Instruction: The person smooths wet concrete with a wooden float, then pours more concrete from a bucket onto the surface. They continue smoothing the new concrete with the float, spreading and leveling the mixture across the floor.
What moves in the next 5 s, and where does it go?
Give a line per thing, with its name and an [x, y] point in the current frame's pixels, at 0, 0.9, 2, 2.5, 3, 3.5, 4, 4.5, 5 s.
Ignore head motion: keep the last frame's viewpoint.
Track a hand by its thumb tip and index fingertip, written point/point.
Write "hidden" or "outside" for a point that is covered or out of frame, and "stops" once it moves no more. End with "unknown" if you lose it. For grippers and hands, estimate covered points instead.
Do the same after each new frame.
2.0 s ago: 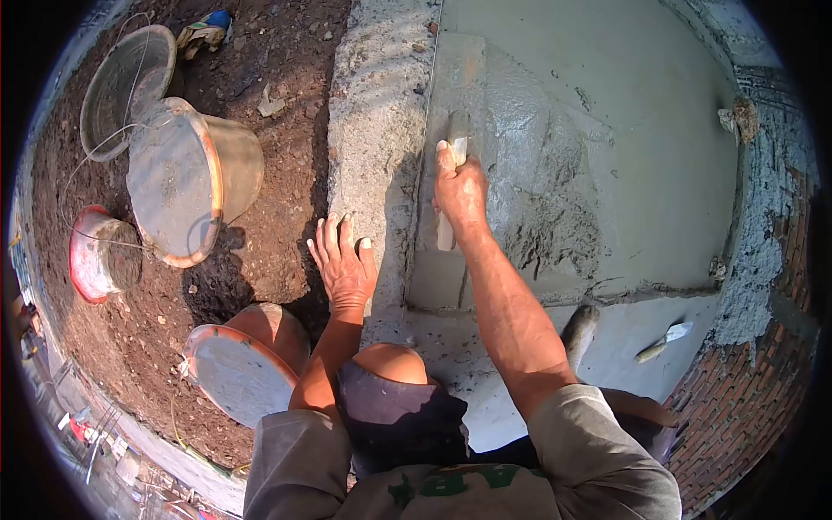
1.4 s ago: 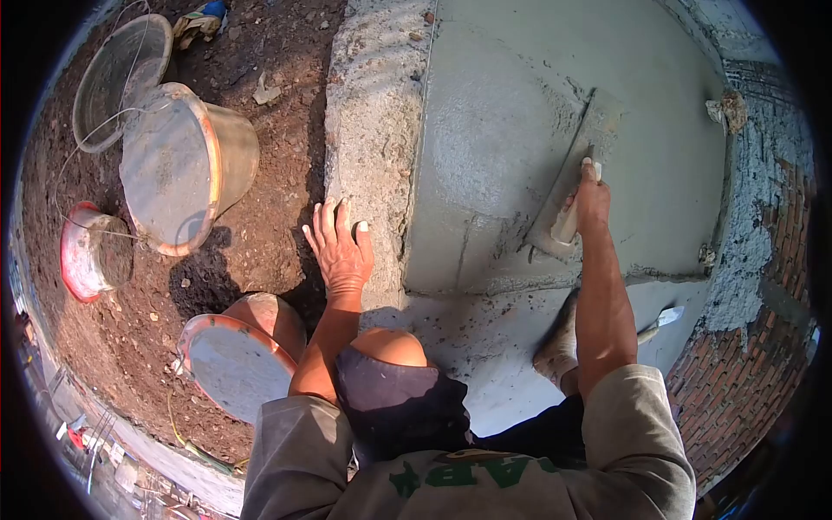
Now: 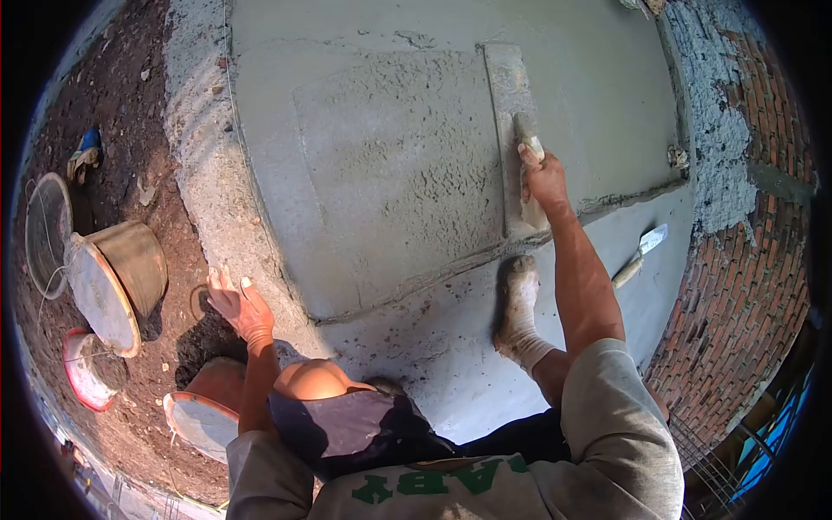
long wooden float: [519, 140] [465, 159] [302, 220] [295, 189] [286, 234] [341, 189] [370, 206] [414, 269] [411, 160]
left hand: [245, 281]/[224, 269] [245, 280]/[222, 268] [246, 281]/[221, 268] [245, 282]/[221, 268] [246, 282]/[221, 267] [245, 283]/[221, 269] [244, 282]/[221, 269] [252, 291]/[226, 278] [254, 364]/[227, 354]
right hand: [521, 146]/[526, 164] [482, 166]/[482, 185] [296, 244]/[312, 250] [284, 201]/[306, 206] [283, 265]/[303, 270] [334, 213]/[355, 220] [420, 240]/[442, 212] [456, 292]/[463, 256] [438, 174]/[454, 154]

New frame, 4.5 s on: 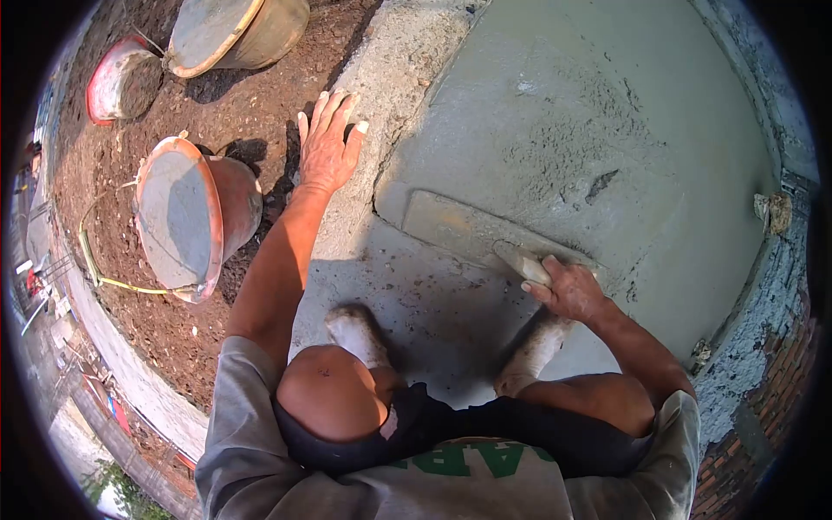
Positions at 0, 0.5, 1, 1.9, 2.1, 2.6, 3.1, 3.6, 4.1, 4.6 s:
long wooden float: [504, 243] [583, 162] [507, 234] [509, 232] [483, 249] [542, 265] [562, 251] [495, 251] [489, 247] [569, 208]
left hand: [361, 127]/[351, 96] [312, 174]/[293, 142] [347, 236]/[334, 203] [348, 237]/[335, 214] [355, 241]/[344, 215] [367, 236]/[355, 209] [371, 242]/[346, 217] [349, 256]/[335, 235] [347, 263]/[330, 242] [374, 247]/[355, 223]
right hand: [526, 290]/[547, 268] [598, 188]/[605, 190] [521, 258]/[539, 235] [538, 267]/[556, 243] [499, 284]/[520, 257] [561, 297]/[575, 277] [590, 306]/[604, 285] [513, 284]/[533, 261] [504, 281]/[527, 248] [579, 243]/[597, 236]

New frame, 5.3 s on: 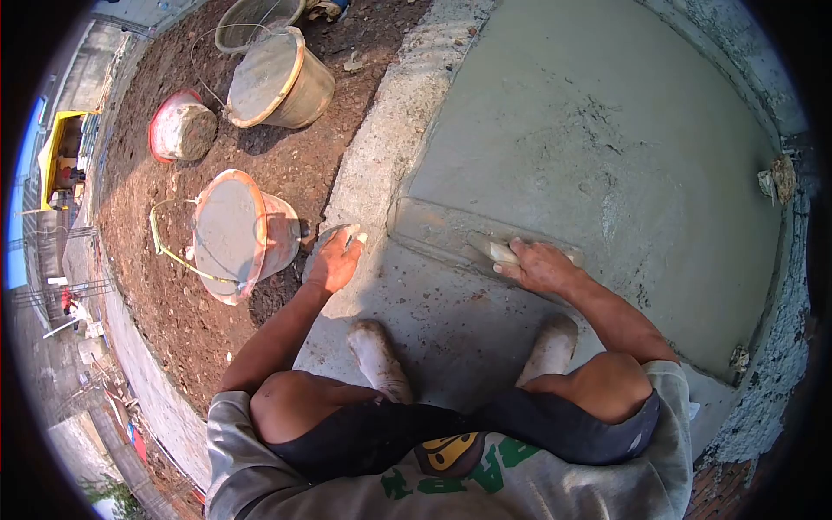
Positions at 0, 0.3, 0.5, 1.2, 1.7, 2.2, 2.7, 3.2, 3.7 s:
long wooden float: [486, 243] [510, 174] [554, 139] [498, 187] [501, 207] [538, 126] [588, 103] [501, 87] [486, 81]
left hand: [362, 238]/[353, 227] [360, 228]/[350, 216] [359, 233]/[349, 221] [353, 223]/[347, 213] [360, 225]/[355, 208] [383, 144]/[367, 131] [369, 131]/[353, 124] [391, 119]/[375, 104] [392, 118]/[376, 105]
right hand: [500, 265]/[519, 246] [524, 193]/[545, 188] [559, 146]/[574, 163] [504, 208]/[525, 212] [514, 228]/[533, 215] [544, 138]/[562, 145] [587, 96]/[597, 122] [493, 86]/[496, 104] [465, 83]/[484, 104]

